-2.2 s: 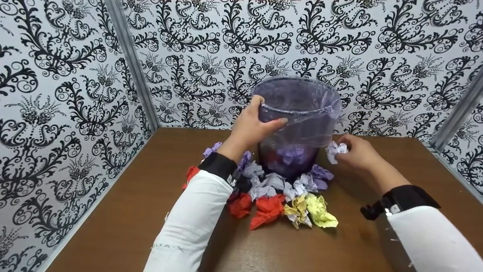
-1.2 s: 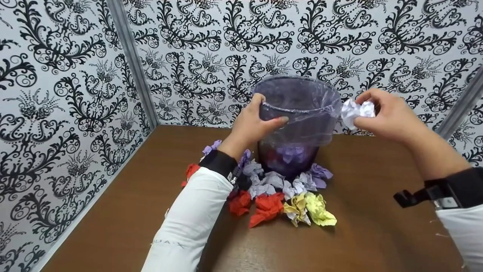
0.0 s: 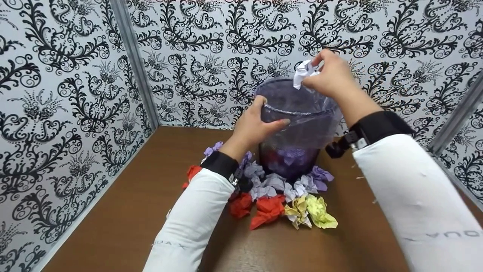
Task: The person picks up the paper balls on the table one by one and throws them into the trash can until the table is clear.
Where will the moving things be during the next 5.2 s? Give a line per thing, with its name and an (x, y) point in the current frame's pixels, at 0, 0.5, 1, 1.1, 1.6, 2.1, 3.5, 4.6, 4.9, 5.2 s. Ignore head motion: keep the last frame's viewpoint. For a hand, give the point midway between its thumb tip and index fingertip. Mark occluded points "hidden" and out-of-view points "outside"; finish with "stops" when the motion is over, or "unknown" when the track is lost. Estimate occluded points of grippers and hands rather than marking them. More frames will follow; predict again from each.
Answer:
white crumpled paper ball: (305, 73) (295, 90) hidden hidden hidden hidden hidden hidden hidden hidden
purple crumpled paper ball: (321, 177) (321, 177) (321, 177) (321, 177) (321, 177) (321, 177) (323, 182) (344, 151) (351, 145) (350, 142)
right hand: (311, 76) (308, 83) (307, 91) (312, 95) (334, 128) (324, 165) (324, 185) (346, 150) (353, 144) (355, 141)

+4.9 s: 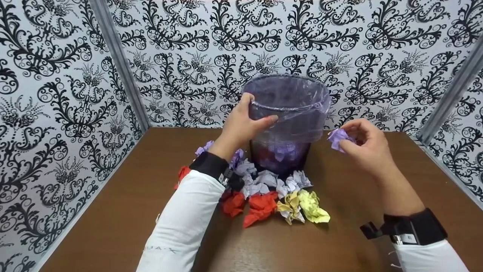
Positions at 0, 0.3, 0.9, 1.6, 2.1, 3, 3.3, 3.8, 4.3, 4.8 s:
purple crumpled paper ball: (339, 139) (337, 136) (339, 125) (320, 55) (293, 58) hidden hidden hidden hidden hidden
right hand: (342, 138) (343, 134) (345, 123) (323, 53) (300, 59) (281, 83) (291, 102) (308, 155) (309, 198) (310, 207)

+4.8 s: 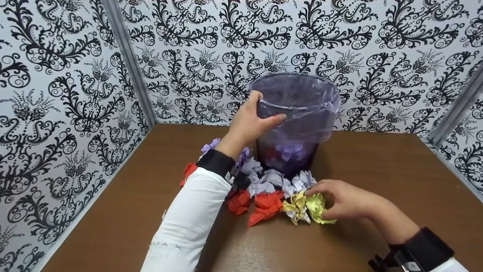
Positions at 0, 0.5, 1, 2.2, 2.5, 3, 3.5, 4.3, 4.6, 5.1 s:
light yellow crumpled paper ball: (318, 208) (318, 211) (319, 214) (324, 206) (325, 204) (325, 203) (327, 200) (337, 190) (342, 184) (345, 172)
right hand: (316, 208) (317, 212) (320, 214) (326, 205) (327, 203) (327, 202) (328, 200) (336, 190) (341, 183) (347, 172)

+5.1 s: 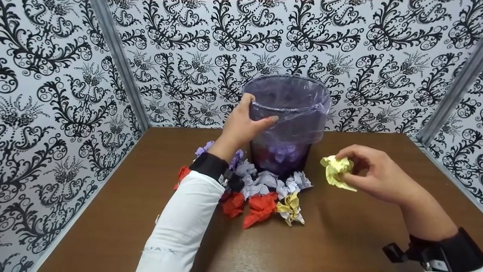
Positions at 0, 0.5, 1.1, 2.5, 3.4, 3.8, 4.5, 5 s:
light yellow crumpled paper ball: (337, 172) (345, 120) (326, 59) hidden hidden hidden hidden hidden
right hand: (339, 171) (349, 120) (331, 60) (304, 89) (305, 178) (301, 185) (306, 188) (307, 191)

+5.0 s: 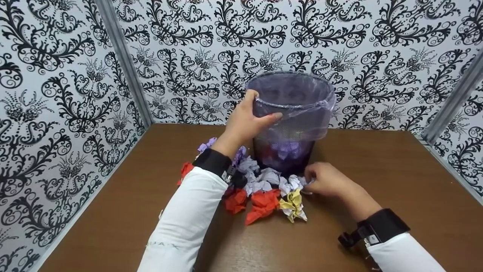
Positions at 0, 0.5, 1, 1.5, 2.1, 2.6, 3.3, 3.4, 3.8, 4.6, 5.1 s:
white crumpled paper ball: (306, 182) (307, 183) (311, 174) (320, 165) (327, 143) (323, 79) (307, 83) (309, 85) hidden hidden hidden
right hand: (309, 189) (307, 185) (310, 177) (318, 168) (328, 147) (322, 81) (310, 84) (312, 86) (311, 82) (301, 154) (288, 196)

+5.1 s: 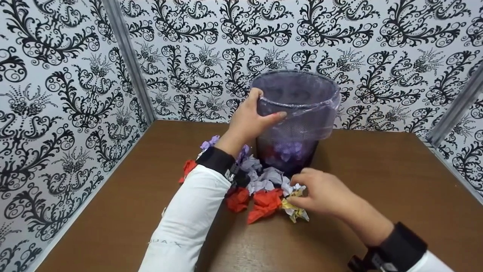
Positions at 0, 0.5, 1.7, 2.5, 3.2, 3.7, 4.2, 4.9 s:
yellow and white crumpled paper ball: (295, 207) (293, 206) (290, 209) (298, 204) (320, 175) (332, 93) (311, 52) (293, 90)
right hand: (291, 196) (289, 210) (296, 217) (303, 210) (323, 184) (332, 103) (310, 62) (304, 60)

